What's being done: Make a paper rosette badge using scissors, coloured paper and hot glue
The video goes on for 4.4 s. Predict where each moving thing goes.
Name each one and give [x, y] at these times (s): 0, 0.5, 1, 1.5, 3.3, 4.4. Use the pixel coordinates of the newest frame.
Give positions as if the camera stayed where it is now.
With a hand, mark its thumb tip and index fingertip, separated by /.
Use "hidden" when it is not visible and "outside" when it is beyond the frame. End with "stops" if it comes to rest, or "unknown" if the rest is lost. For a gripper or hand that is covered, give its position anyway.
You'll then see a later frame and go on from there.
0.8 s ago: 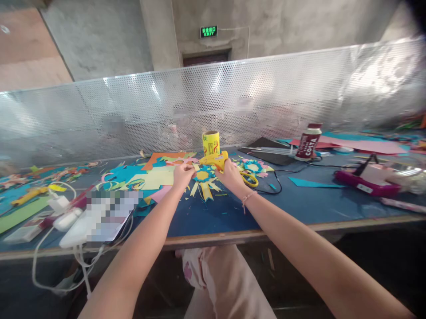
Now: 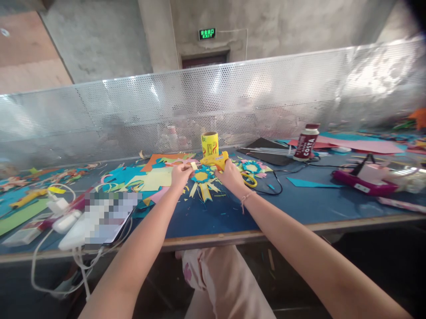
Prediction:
yellow hot glue gun: [217, 160] [244, 160] [254, 167] stops
blue and yellow paper rosette: [202, 177] [202, 177] [202, 177] [205, 177] [203, 175] [196, 164]
left hand: [195, 168]/[194, 168] [194, 166]/[194, 165] [199, 169]/[200, 168] [205, 173]/[207, 174] [199, 177]/[193, 164] [194, 166]/[190, 163]
right hand: [218, 170]/[222, 166] [240, 166]/[245, 162] [217, 167]/[219, 171] [211, 173]/[213, 175] [217, 171]/[222, 171] [216, 176]/[217, 177]

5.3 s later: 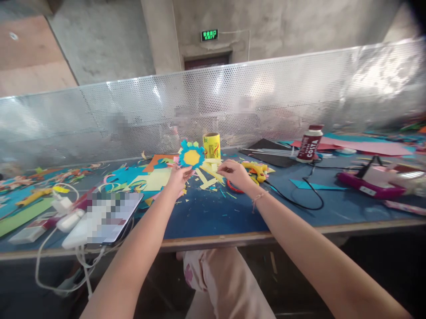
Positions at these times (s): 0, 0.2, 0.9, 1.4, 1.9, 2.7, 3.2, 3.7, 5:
blue and yellow paper rosette: [192, 158] [193, 160] [199, 176] [200, 176] [202, 179] [197, 164] [201, 164] [204, 167] [202, 161]
left hand: [192, 166]/[186, 160] [189, 166]/[186, 163] [196, 175]/[194, 170] [193, 170]/[192, 171] [197, 176]/[195, 173] [191, 168]/[190, 167] [195, 167]/[195, 163] [198, 169]/[196, 166] [199, 165]/[193, 162]
right hand: [217, 171]/[218, 173] [217, 172]/[217, 175] [209, 179]/[211, 181] [211, 177]/[213, 179] [211, 177]/[213, 179] [206, 182]/[208, 184] [207, 179]/[207, 182] [207, 179]/[208, 181] [205, 178]/[205, 177]

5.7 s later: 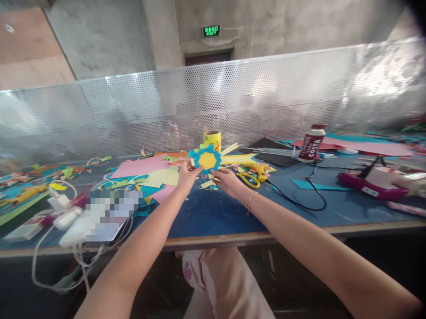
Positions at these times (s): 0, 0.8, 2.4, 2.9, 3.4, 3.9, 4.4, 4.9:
blue and yellow paper rosette: [208, 160] [206, 160] [179, 148] [203, 180] [205, 180] [208, 175] stops
left hand: [205, 167]/[195, 162] [204, 165]/[195, 162] [179, 154]/[174, 152] unknown
right hand: [210, 172]/[214, 172] [211, 172]/[215, 173] [225, 160]/[228, 163] [222, 163]/[222, 165] [213, 179]/[212, 170] [215, 174]/[215, 170] stops

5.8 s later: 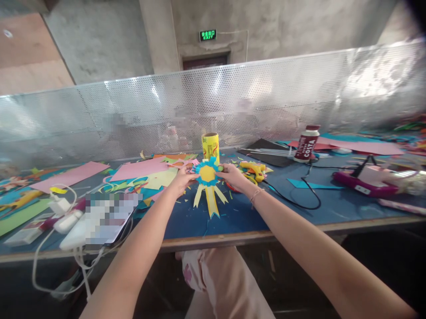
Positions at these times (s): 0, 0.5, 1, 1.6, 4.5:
blue and yellow paper rosette: [208, 174] [205, 179] [204, 185] [208, 188] [208, 188]
left hand: [201, 175]/[197, 166] [199, 172]/[195, 167] [184, 169]/[178, 164] [172, 160]/[174, 162] unknown
right hand: [213, 174]/[213, 170] [212, 178]/[211, 171] [212, 184]/[211, 179] [220, 172]/[221, 177] [218, 174]/[214, 178]

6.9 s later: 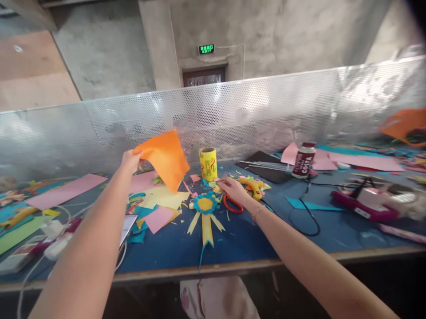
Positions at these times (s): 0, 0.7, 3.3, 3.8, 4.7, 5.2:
orange paper sheet: [166, 159] [175, 179] [159, 158] [156, 155] [147, 154] [160, 149]
red-handled scissors: [231, 202] [231, 202] hidden [225, 182] [219, 190] [216, 190]
left hand: [145, 153]/[145, 150] [148, 133]/[149, 133] [174, 185]/[174, 179] [171, 183]/[168, 177] [168, 182]/[164, 177] [173, 182]/[169, 176]
right hand: [219, 184]/[217, 183] [204, 175]/[201, 173] unknown

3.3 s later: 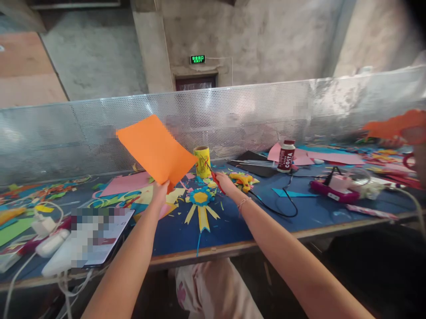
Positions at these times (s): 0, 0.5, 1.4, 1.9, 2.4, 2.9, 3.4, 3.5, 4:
orange paper sheet: [157, 152] [154, 148] [146, 147] [158, 142] stops
red-handled scissors: hidden [219, 174] [213, 180] [211, 179] stops
left hand: [171, 179]/[170, 174] [168, 178]/[165, 173] [164, 177]/[160, 172] [170, 176]/[166, 172] stops

